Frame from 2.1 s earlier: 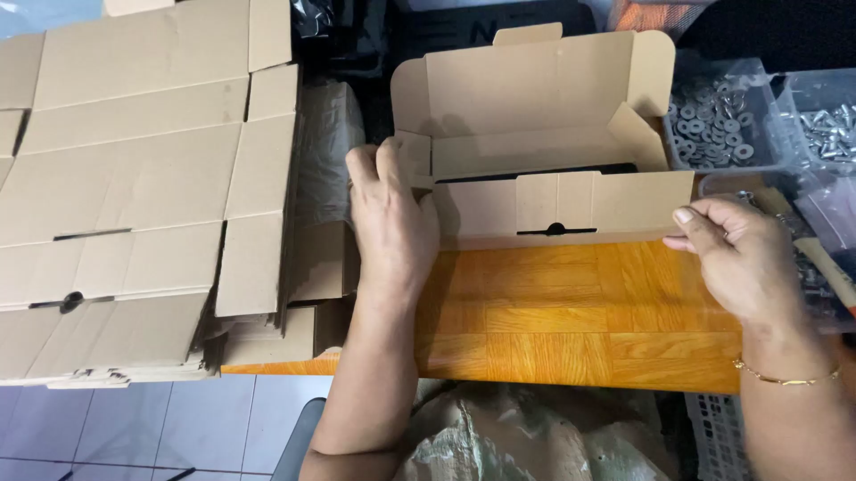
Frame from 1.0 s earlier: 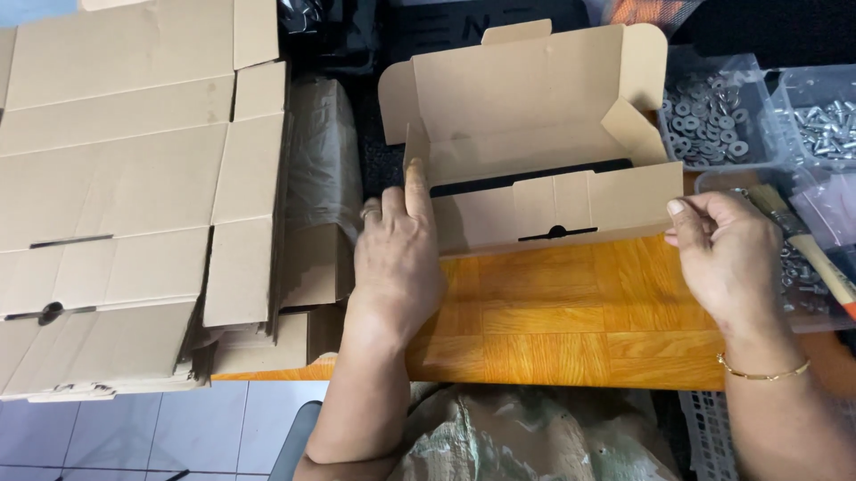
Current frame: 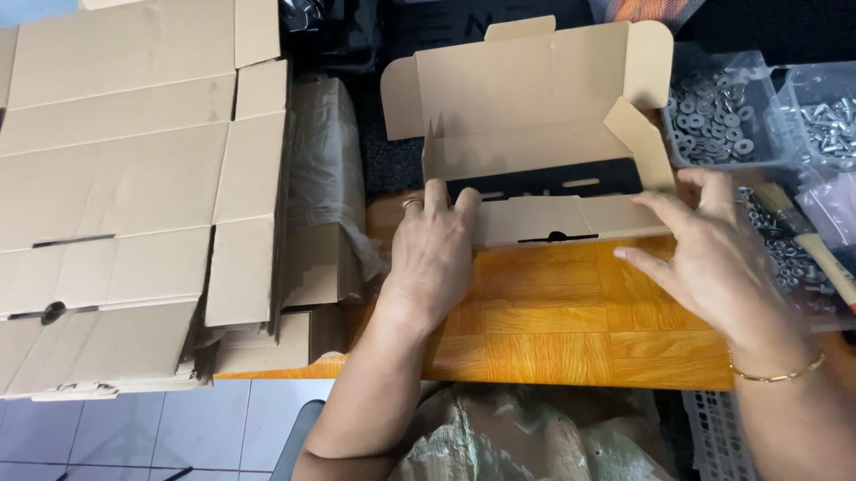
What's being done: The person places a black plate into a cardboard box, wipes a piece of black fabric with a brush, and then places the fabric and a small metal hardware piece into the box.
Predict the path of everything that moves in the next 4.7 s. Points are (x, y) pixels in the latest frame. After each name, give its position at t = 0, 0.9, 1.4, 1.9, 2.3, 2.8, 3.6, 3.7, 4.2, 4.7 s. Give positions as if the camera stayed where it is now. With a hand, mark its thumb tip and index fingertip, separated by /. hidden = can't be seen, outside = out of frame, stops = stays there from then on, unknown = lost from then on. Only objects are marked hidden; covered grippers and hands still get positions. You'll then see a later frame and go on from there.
black slotted plate with N cutout: (540, 183) (540, 183) (540, 183) (525, 213) (533, 213) (535, 213) (537, 200) (538, 200) (545, 203) (547, 206)
left hand: (441, 246)/(465, 210) (497, 241)/(515, 233) (497, 249)/(515, 231) (504, 248)/(516, 238) (506, 250)/(518, 241) (518, 244)/(524, 244) (523, 242)/(527, 245) (526, 244)/(528, 249) (529, 252)/(537, 250) (546, 261)/(546, 261)
right hand: (625, 265)/(641, 201) (603, 233)/(586, 230) (590, 248)/(581, 228) (559, 200)/(550, 171) (546, 210)/(548, 173) (531, 219)/(543, 177) (540, 213)/(537, 180) (537, 217)/(534, 185) (545, 207)/(541, 183) (550, 206)/(545, 183)

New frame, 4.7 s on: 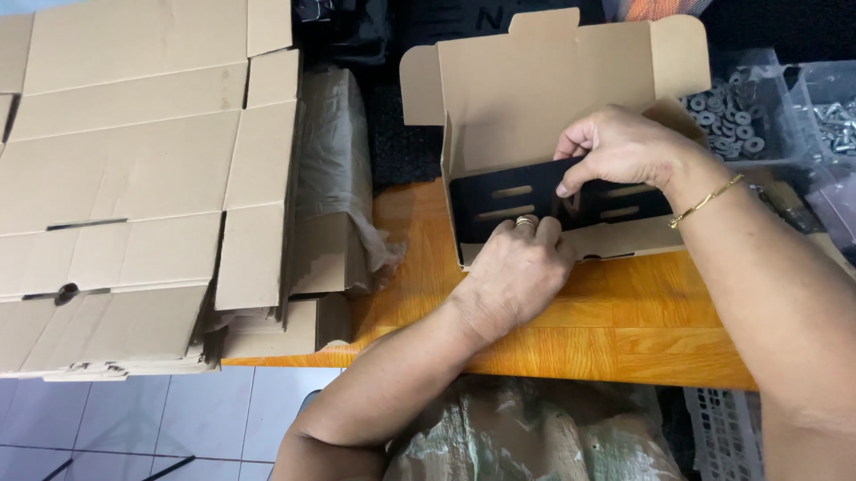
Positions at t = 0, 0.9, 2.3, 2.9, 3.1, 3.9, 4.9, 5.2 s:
open cardboard box: (559, 142) (563, 147) (555, 161) (557, 162) (562, 174) stops
black slotted plate with N cutout: (562, 199) (564, 203) (565, 210) (566, 212) (576, 190) (575, 204) (562, 223) (562, 223)
left hand: (555, 257)/(555, 256) (561, 257)/(560, 262) (550, 264)/(545, 265) (549, 262)/(545, 264) (564, 273)/(563, 280) (537, 284)/(543, 280) (556, 268)/(537, 269) (503, 271)/(518, 272)
right hand: (559, 202)/(555, 179) (559, 198)/(558, 173) (544, 200)/(546, 179) (519, 195)/(528, 188) (537, 162)/(548, 162) (538, 170)/(547, 180) (649, 266)/(682, 295) (634, 277)/(655, 294)

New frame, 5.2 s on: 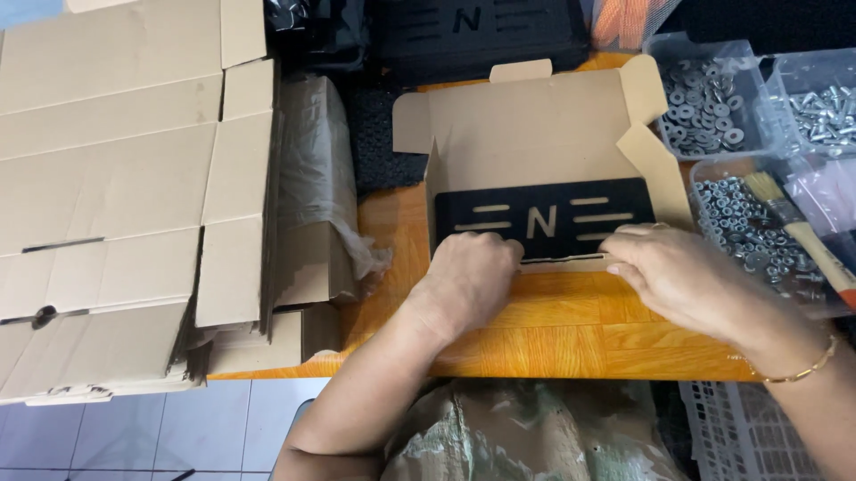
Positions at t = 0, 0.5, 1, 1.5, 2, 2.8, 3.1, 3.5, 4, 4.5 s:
open cardboard box: (539, 171) (535, 171) (542, 176) (527, 163) (523, 161) (522, 172) (527, 170) (547, 137) (507, 134) (494, 134)
black slotted plate with N cutout: (542, 222) (534, 226) (538, 234) (528, 222) (525, 220) (527, 222) (532, 223) (545, 203) (513, 199) (506, 198)
left hand: (488, 271)/(503, 271) (514, 277)/(507, 232) (522, 283)/(508, 206) (498, 267)/(502, 219) (496, 258)/(514, 212) (494, 264)/(513, 213) (500, 271)/(519, 216) (506, 270)/(545, 212) (493, 243)/(507, 193) (500, 248)/(490, 192)
right hand: (618, 271)/(638, 288) (563, 214)/(552, 181) (545, 234)/(553, 190) (582, 281)/(545, 211) (569, 286)/(542, 218) (653, 158)/(643, 160) (650, 167)/(648, 145) (746, 128)/(722, 123) (636, 146)/(627, 115) (565, 161)/(579, 138)

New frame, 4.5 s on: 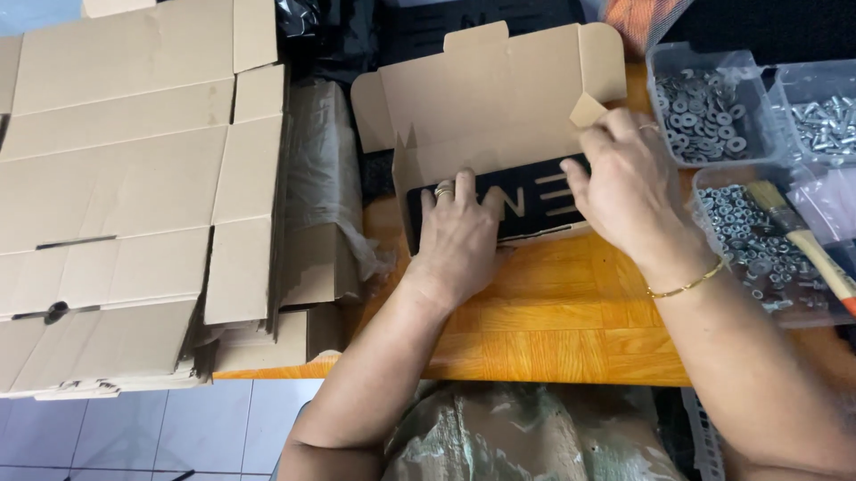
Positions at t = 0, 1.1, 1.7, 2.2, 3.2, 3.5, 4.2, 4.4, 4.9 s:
open cardboard box: (498, 140) (499, 142) (514, 142) (512, 142) (511, 141) (509, 148) (514, 147) (513, 146) (510, 137)
left hand: (503, 253)/(492, 198) (506, 243)/(513, 249) (523, 246)/(529, 242) (496, 247)/(494, 234) (545, 227)/(540, 206) (545, 232)/(538, 211) (571, 262)/(553, 217) (527, 241)/(530, 238) (566, 259)/(553, 207)
right hand: (567, 168)/(581, 145) (555, 244)/(566, 229) (556, 247)/(558, 224) (545, 258)/(539, 216) (629, 212)/(640, 182) (744, 87)/(770, 71) (706, 8)/(750, 15) (681, 22)/(723, 13) outside

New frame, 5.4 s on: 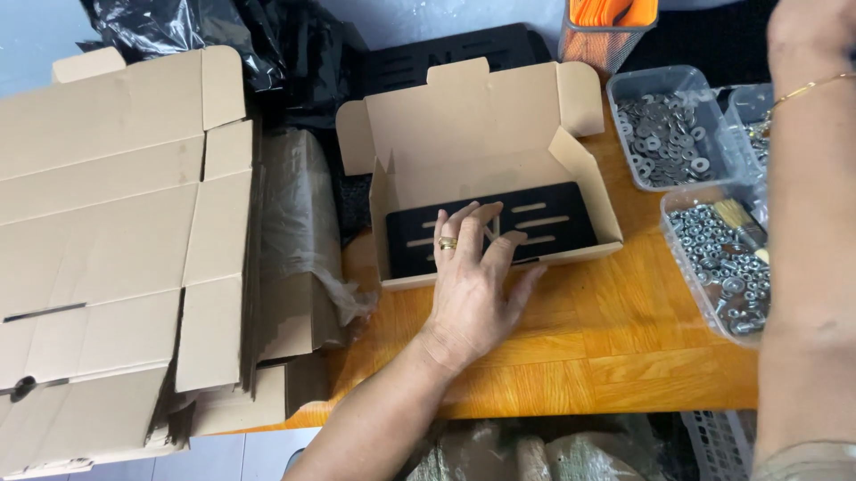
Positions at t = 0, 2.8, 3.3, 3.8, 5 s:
black fabric piece: hidden hidden (634, 295) (622, 300) (572, 301)
left hand: (542, 269)/(519, 240) (526, 259)/(522, 252) (518, 262)/(494, 277) (483, 316)/(499, 284) (486, 311)/(486, 303)
right hand: (768, 29)/(783, 22) outside/(820, 34) (565, 348)/(527, 304) (576, 327)/(583, 297) unknown

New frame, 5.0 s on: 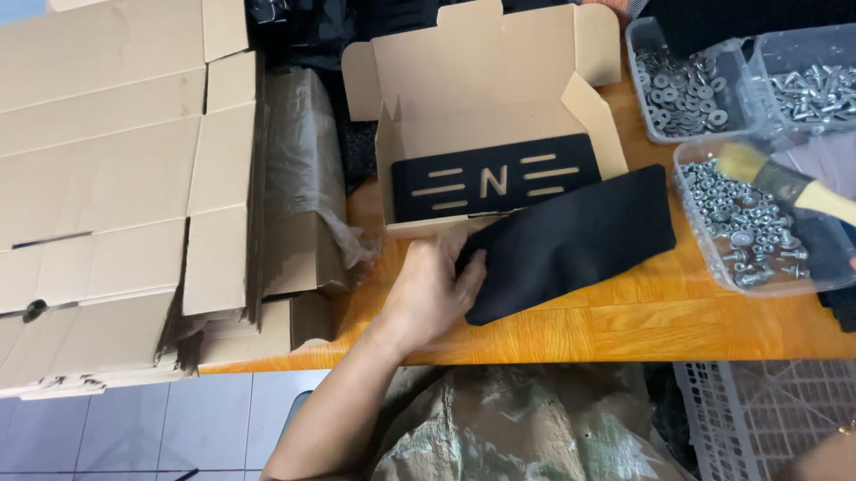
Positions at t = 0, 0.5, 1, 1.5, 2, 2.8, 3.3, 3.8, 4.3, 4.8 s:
black fabric piece: (568, 244) (563, 268) (582, 255) (573, 254) (577, 268) (575, 267) (577, 270) (575, 279) (537, 256) (535, 260)
paintbrush with orange-tipped handle: hidden (572, 280) (602, 296) (630, 279) (701, 265) (560, 291) (764, 262) (681, 271) (583, 281) (712, 244)
left hand: (481, 255)/(482, 248) (472, 267)/(473, 248) (503, 278)/(473, 233) (516, 315)/(490, 262) (494, 319)/(492, 255) (487, 320)/(490, 254) (462, 277)/(474, 280) (440, 302)/(482, 297) (461, 297)/(485, 265) (481, 308)/(503, 271)

